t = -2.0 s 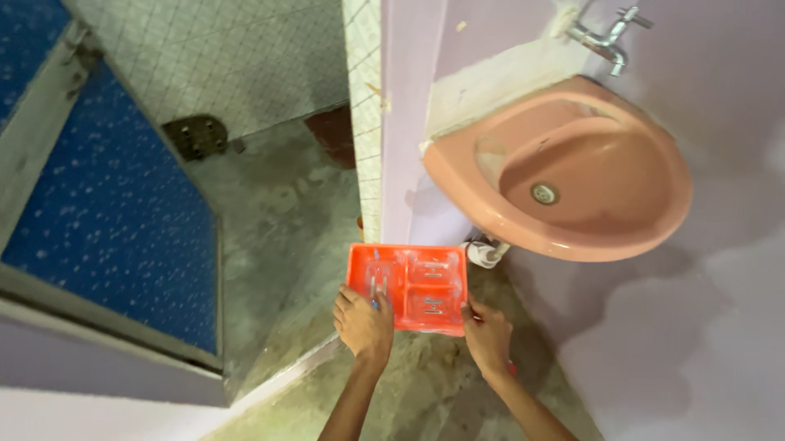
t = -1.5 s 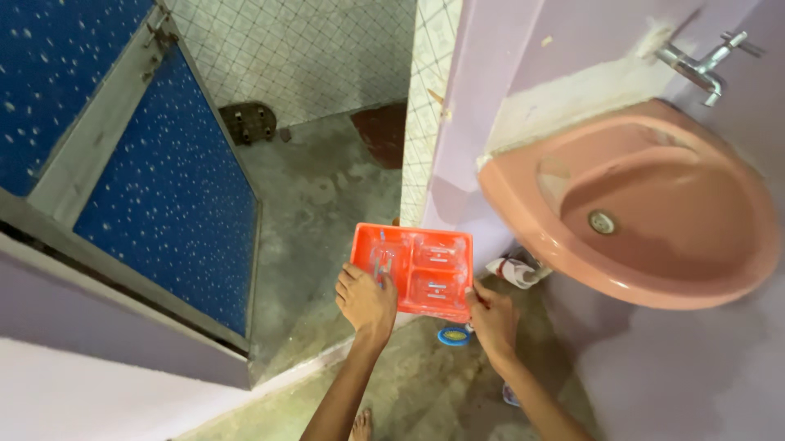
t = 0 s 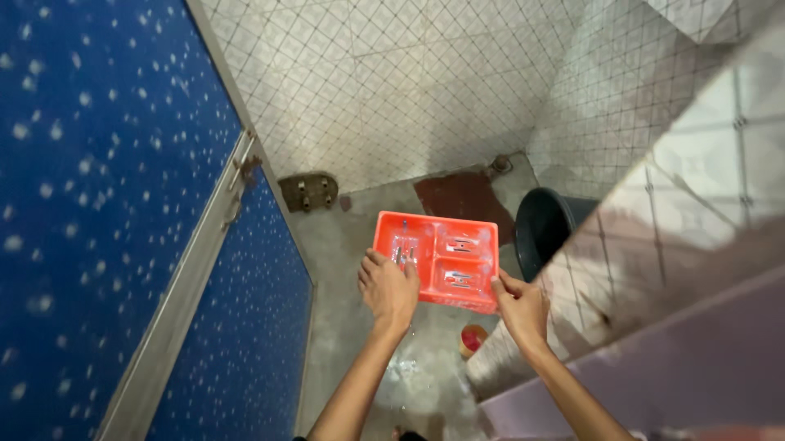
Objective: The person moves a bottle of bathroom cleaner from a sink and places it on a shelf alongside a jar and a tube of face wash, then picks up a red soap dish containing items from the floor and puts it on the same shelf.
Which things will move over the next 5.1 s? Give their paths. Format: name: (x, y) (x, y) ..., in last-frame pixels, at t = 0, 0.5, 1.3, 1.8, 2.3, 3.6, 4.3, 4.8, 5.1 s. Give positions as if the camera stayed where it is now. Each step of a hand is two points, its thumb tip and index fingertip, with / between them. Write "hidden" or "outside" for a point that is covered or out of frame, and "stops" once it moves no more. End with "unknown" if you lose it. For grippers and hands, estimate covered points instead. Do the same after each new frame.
red plastic soap dish: (435, 260) (429, 172) (445, 87) (452, 61) (483, 45) outside outside outside outside
left hand: (409, 262)/(366, 250) (406, 169)/(372, 158) (430, 80)/(403, 69) (439, 53)/(415, 40) (472, 35)/(449, 22) outside outside outside outside
right hand: (495, 280)/(497, 269) (475, 186)/(482, 183) (477, 99)/(485, 99) (479, 73)/(487, 75) (507, 58)/(515, 64) (613, 8)/(619, 17) outside outside outside/(711, 3)

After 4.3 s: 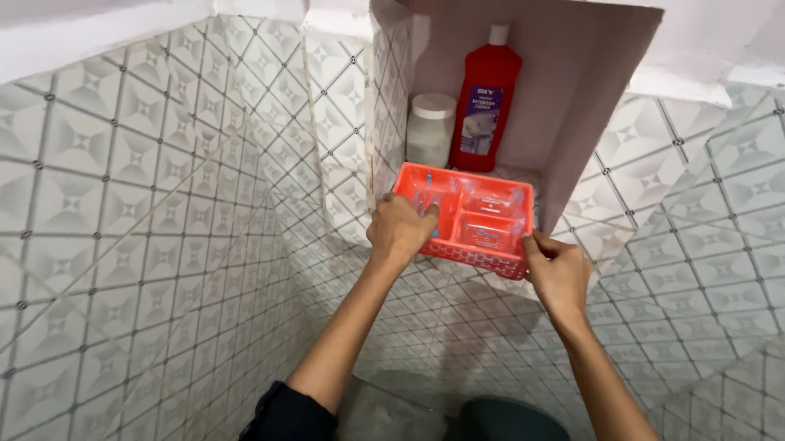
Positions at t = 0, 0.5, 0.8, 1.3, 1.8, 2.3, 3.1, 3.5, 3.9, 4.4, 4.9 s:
red plastic soap dish: (461, 218) (464, 205) stops
left hand: (435, 207)/(395, 206) (441, 189)/(411, 193) (437, 190)/(417, 195) (434, 194)/(421, 199) (435, 192)/(421, 198) (436, 187)/(413, 177) (456, 210)/(443, 182) (468, 228)/(453, 193) (510, 276)/(497, 231) (673, 403)/(665, 335) outside
right hand: (528, 237)/(534, 233) (521, 214)/(521, 218) (514, 211)/(514, 218) (513, 213)/(515, 219) (511, 213)/(515, 221) (512, 213)/(515, 222) (495, 213)/(511, 181) (507, 230)/(529, 197) (552, 282)/(580, 246) (702, 417)/(753, 374) outside

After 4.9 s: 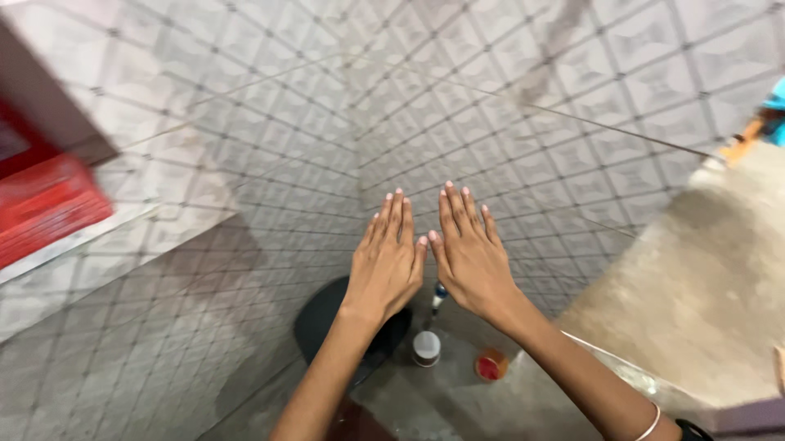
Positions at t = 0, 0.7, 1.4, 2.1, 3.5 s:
left hand: (422, 241)/(403, 200) (691, 274)/(689, 226) outside outside outside
right hand: (434, 236)/(446, 194) (699, 277)/(736, 240) outside outside outside

